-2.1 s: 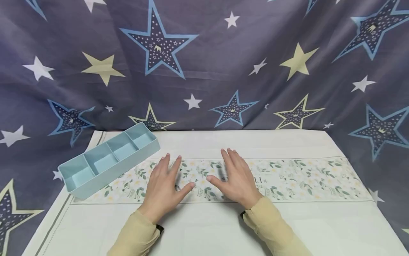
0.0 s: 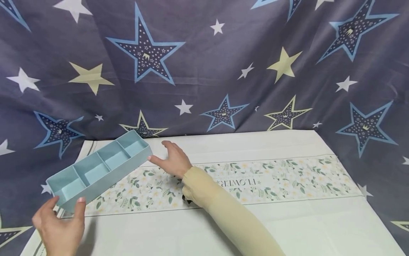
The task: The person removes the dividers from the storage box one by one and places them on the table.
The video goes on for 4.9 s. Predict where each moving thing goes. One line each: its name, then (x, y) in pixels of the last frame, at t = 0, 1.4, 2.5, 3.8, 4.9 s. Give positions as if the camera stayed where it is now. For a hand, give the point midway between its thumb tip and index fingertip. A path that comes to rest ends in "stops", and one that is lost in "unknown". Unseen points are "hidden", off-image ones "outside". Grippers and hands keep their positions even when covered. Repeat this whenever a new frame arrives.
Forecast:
light blue storage box: (100, 170) (99, 170) (103, 173) (115, 172) (129, 169)
light blue plastic divider: (79, 176) (80, 176) (83, 177) (97, 174) (111, 171)
left hand: (67, 198) (64, 197) (56, 200) (70, 194) (84, 188)
right hand: (152, 148) (142, 146) (141, 152) (154, 154) (168, 155)

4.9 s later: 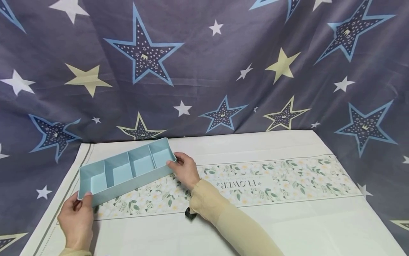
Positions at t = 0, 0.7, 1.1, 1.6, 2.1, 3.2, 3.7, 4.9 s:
light blue storage box: (127, 172) (132, 172) (136, 171) (142, 169) (147, 167) (158, 165) (166, 163) (175, 161)
light blue plastic divider: (109, 174) (114, 172) (118, 171) (123, 169) (129, 168) (141, 164) (147, 163) (157, 160)
left hand: (80, 192) (86, 189) (90, 188) (96, 186) (101, 183) (112, 178) (121, 175) (132, 171)
right hand: (167, 157) (171, 158) (175, 158) (180, 159) (184, 158) (194, 158) (201, 158) (210, 158)

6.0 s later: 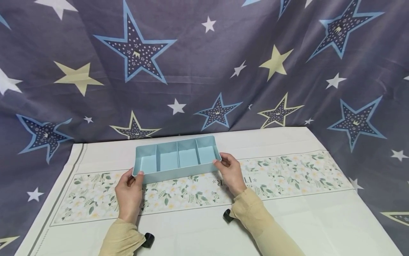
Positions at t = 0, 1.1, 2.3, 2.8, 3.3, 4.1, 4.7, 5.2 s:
light blue storage box: (177, 159) (189, 158) (196, 157) stops
light blue plastic divider: (158, 158) (170, 155) (177, 154) stops
left hand: (133, 169) (146, 165) (154, 163) stops
right hand: (211, 156) (222, 157) (229, 157) stops

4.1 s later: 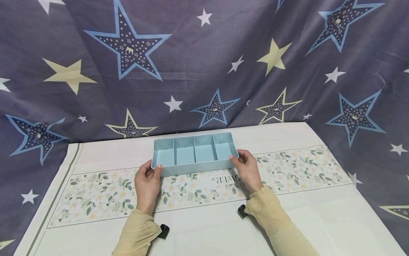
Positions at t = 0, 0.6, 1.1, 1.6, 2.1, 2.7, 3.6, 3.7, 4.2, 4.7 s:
left hand: (151, 162) (151, 161) (151, 161) (157, 159) (165, 156) (170, 151) stops

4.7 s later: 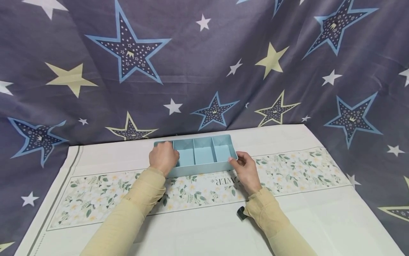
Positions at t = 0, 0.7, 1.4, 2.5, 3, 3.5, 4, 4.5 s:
light blue plastic divider: (174, 151) (175, 151) (174, 151) (174, 149) (173, 147) (173, 145) (174, 143) (182, 146)
left hand: (169, 152) (169, 153) (169, 151) (167, 149) (166, 147) (165, 145) (166, 142) (172, 143)

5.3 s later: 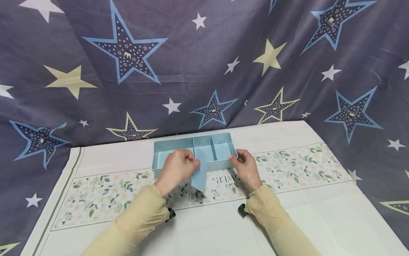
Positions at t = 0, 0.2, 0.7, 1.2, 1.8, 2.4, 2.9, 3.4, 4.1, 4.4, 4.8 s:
light blue plastic divider: (199, 171) (205, 180) (215, 192) (222, 193) (228, 191) stops
left hand: (191, 163) (196, 172) (205, 186) (212, 188) (218, 187) (215, 190) (214, 192) (213, 193) (213, 193) (210, 185) (205, 173)

